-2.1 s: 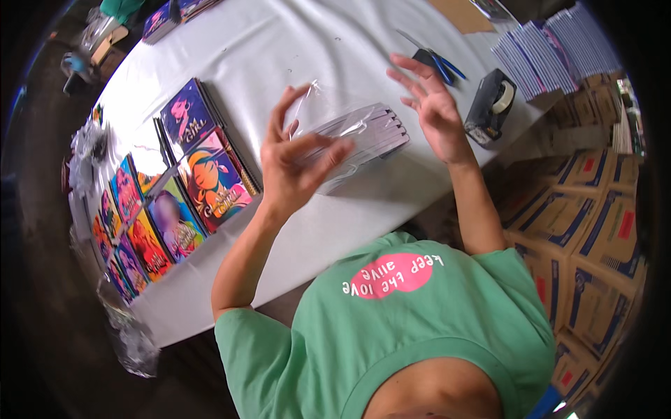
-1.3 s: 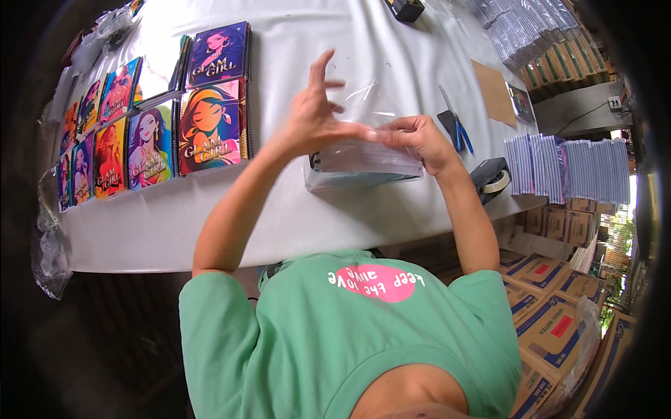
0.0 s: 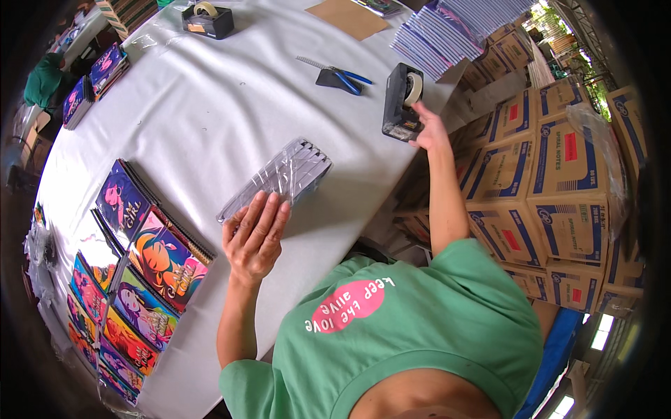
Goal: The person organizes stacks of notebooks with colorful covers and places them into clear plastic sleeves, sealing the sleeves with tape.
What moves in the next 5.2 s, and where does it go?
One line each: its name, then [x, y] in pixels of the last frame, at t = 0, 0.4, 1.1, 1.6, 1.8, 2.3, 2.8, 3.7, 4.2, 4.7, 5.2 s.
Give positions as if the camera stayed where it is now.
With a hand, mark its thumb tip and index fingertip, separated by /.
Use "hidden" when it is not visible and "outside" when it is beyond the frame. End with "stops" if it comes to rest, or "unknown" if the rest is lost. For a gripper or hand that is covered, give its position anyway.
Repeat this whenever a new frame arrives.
plastic-wrapped notebook bundle: [279, 181] [277, 184] [287, 184] [282, 201] [372, 106] [456, 10] [452, 18] hidden hidden hidden hidden
left hand: [271, 217]/[286, 204] [276, 217]/[285, 212] [287, 248]/[268, 190] [231, 220]/[246, 201] [314, 110]/[333, 100] outside outside [317, 393]/[310, 402] [292, 388]/[269, 387] [147, 409]/outside outside
right hand: [416, 102]/[405, 107] [415, 152]/[415, 149] [288, 212]/[297, 225] [333, 133]/[290, 149] [532, 100]/[486, 46] [618, 236]/[623, 232] [601, 270]/[602, 264] [370, 251]/[348, 266] [253, 377]/[234, 377] [169, 409]/[158, 408] outside/[100, 416]

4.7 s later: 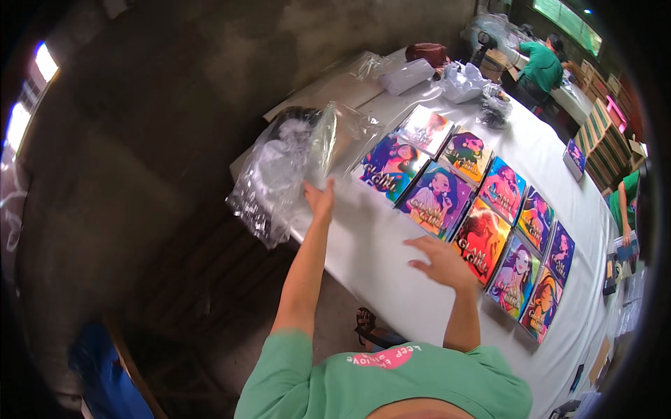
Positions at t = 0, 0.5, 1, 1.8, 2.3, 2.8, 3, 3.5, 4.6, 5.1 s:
clear plastic sheet: [338, 141] [454, 114] [548, 344] hidden [543, 388] [556, 371] [562, 375] [575, 374] [581, 374] [583, 375]
left hand: [333, 180]/[303, 180] [460, 199]/[448, 198] [528, 258]/[520, 274] [590, 368]/[599, 363] [571, 357]/[587, 345] [547, 381]/[561, 363] [553, 379]/[564, 361] [564, 382]/[562, 381] [565, 388]/[569, 369] [572, 374]/[569, 375]
right hand: [412, 265]/[409, 244] [498, 205]/[504, 179] [532, 410]/[540, 410] unknown

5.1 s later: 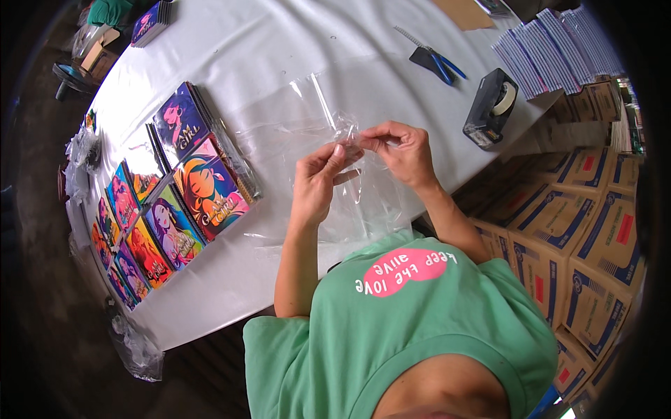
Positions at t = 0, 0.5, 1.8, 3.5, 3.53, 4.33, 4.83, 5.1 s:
clear plastic sheet: [320, 162] [317, 154] [333, 160] [344, 122] [348, 121] [364, 118] [325, 135] [325, 135]
left hand: [342, 147]/[353, 141] [382, 162]/[356, 135] [260, 154]/[259, 145] [368, 192]/[352, 152] [379, 181]/[365, 141] [431, 151]/[432, 108] [389, 140]/[371, 104] [297, 218]/[279, 196]
right hand: [362, 141]/[365, 137] [381, 130]/[375, 97] [409, 113]/[401, 97] [413, 93]/[421, 53] [413, 92]/[423, 52] [497, 114]/[520, 99] [466, 118]/[482, 104] [441, 110]/[468, 84]

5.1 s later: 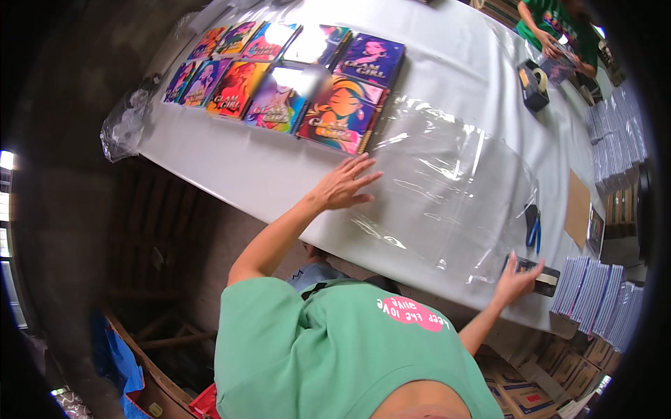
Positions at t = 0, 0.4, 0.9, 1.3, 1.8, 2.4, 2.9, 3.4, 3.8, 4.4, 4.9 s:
notebook with orange-faced girl cover and blue-pink back: [341, 113] [341, 113] [353, 110] [329, 99] [187, 140] hidden hidden hidden hidden hidden hidden
notebook with purple-haired girl on green cover: [279, 100] [279, 100] [279, 100] [279, 100] [299, 106] [197, 146] [192, 169] hidden hidden hidden hidden
red and yellow notebook: [236, 89] [236, 89] [236, 89] [236, 89] [236, 89] [248, 86] [186, 133] [172, 120] [176, 181] hidden hidden
purple notebook with pink girl: [203, 83] [203, 83] [203, 83] [203, 83] [203, 83] [203, 83] [203, 104] [175, 124] [184, 148] [197, 105] hidden
blue and teal multicolor notebook: [179, 83] [179, 83] [179, 83] [179, 83] [179, 83] [179, 83] [179, 83] [179, 83] [187, 78] [183, 136] [195, 128]
orange and pink notebook: [208, 43] [208, 43] [208, 43] [208, 43] [208, 43] [208, 43] [208, 43] [208, 43] [208, 43] [222, 36] [170, 76]
left hand: [372, 198]/[383, 173] [264, 154]/[269, 146] [269, 142]/[276, 138] [259, 102]/[295, 110] [153, 149]/[174, 132] [173, 146]/[188, 138] [169, 153]/[181, 136] [154, 143]/[171, 128] [160, 163]/[170, 150] [167, 140]/[180, 129] [175, 119]/[190, 108]
right hand: [515, 252]/[543, 256] [346, 150]/[367, 124] [318, 139]/[339, 106] [304, 133]/[310, 109] [293, 133]/[286, 113] [246, 106]/[240, 90] [178, 99]/[183, 82] [172, 83]/[169, 80] [185, 98]/[182, 85] [211, 53]/[215, 38] [193, 54]/[185, 50]

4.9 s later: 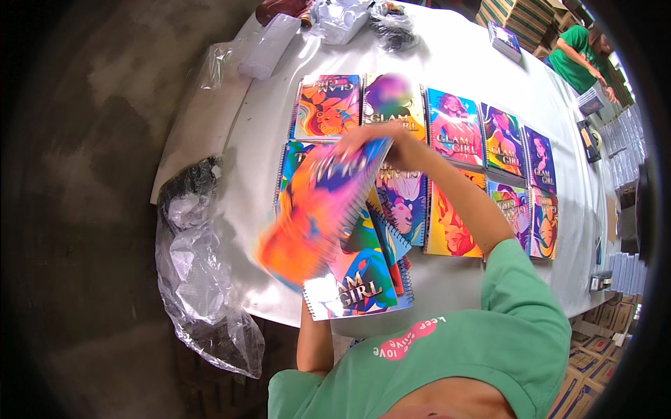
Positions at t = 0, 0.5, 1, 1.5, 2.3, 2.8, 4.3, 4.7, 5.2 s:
notebook with orange-faced girl cover and blue-pink back: hidden hidden hidden hidden hidden hidden [587, 287] [587, 270] [580, 278]
blue and teal multicolor notebook: [356, 274] [411, 277] hidden hidden hidden hidden hidden hidden hidden
orange and pink notebook: [320, 209] [355, 242] [397, 286] [429, 295] hidden hidden hidden hidden hidden
cream notebook with girl in sunglasses: [394, 105] [392, 103] [362, 224] [406, 227] hidden hidden hidden hidden hidden
light blue and pink notebook: [454, 127] [454, 127] [461, 130] [524, 121] [458, 281] hidden hidden hidden hidden
purple, pink and yellow notebook: [503, 140] [503, 140] [503, 140] [513, 158] [533, 205] [483, 264] hidden hidden hidden
dark navy notebook with pink girl: [540, 159] [540, 159] [540, 159] [540, 159] [540, 159] [531, 158] [595, 257] [591, 247] [583, 255]
left hand: [295, 260]/[309, 235] [316, 261]/[333, 239] [328, 235]/[348, 215] [365, 232]/[385, 213] [417, 238]/[432, 219] [454, 271]/[464, 250] [593, 278]/[586, 241] [588, 274]/[579, 237] [577, 286]/[580, 253]
right hand: [364, 159]/[348, 150] [419, 140]/[410, 124] [451, 149]/[452, 134] [551, 153]/[560, 146] [531, 246]/[531, 235] [513, 167]/[527, 147] [589, 284]/[597, 251] [586, 277]/[596, 250] [579, 277]/[587, 261]

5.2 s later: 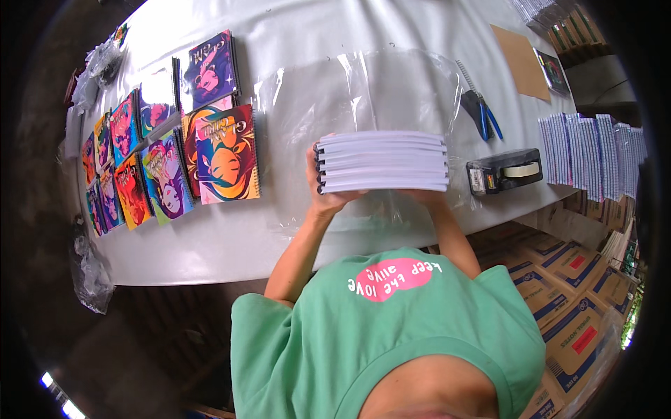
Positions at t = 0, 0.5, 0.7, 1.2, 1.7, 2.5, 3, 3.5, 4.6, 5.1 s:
clear plastic sheet: [356, 115] [356, 115] [356, 115] [356, 115] [356, 115] [356, 115] [356, 115] [376, 143] [371, 142] [373, 147]
notebook with orange-faced girl cover and blue-pink back: [382, 180] [380, 145] [376, 133] [373, 130] [371, 131] [359, 131] [368, 133] [370, 133] [367, 128] [371, 133]
left hand: [370, 197]/[330, 139] [377, 150]/[334, 121] [352, 129]/[321, 118] [315, 152]/[280, 107] [348, 158]/[322, 93] [374, 257]/[399, 229] [352, 168]/[368, 129] [359, 167]/[373, 126] [364, 163]/[404, 119] [365, 169]/[387, 134]
right hand: [394, 175]/[406, 141] [383, 161]/[395, 126] [384, 133]/[385, 127] [380, 133]/[384, 129] [374, 130]/[380, 126] [363, 129]/[405, 103] [440, 155]/[468, 153] [443, 156]/[466, 151] [381, 175]/[375, 149] [376, 12]/outside

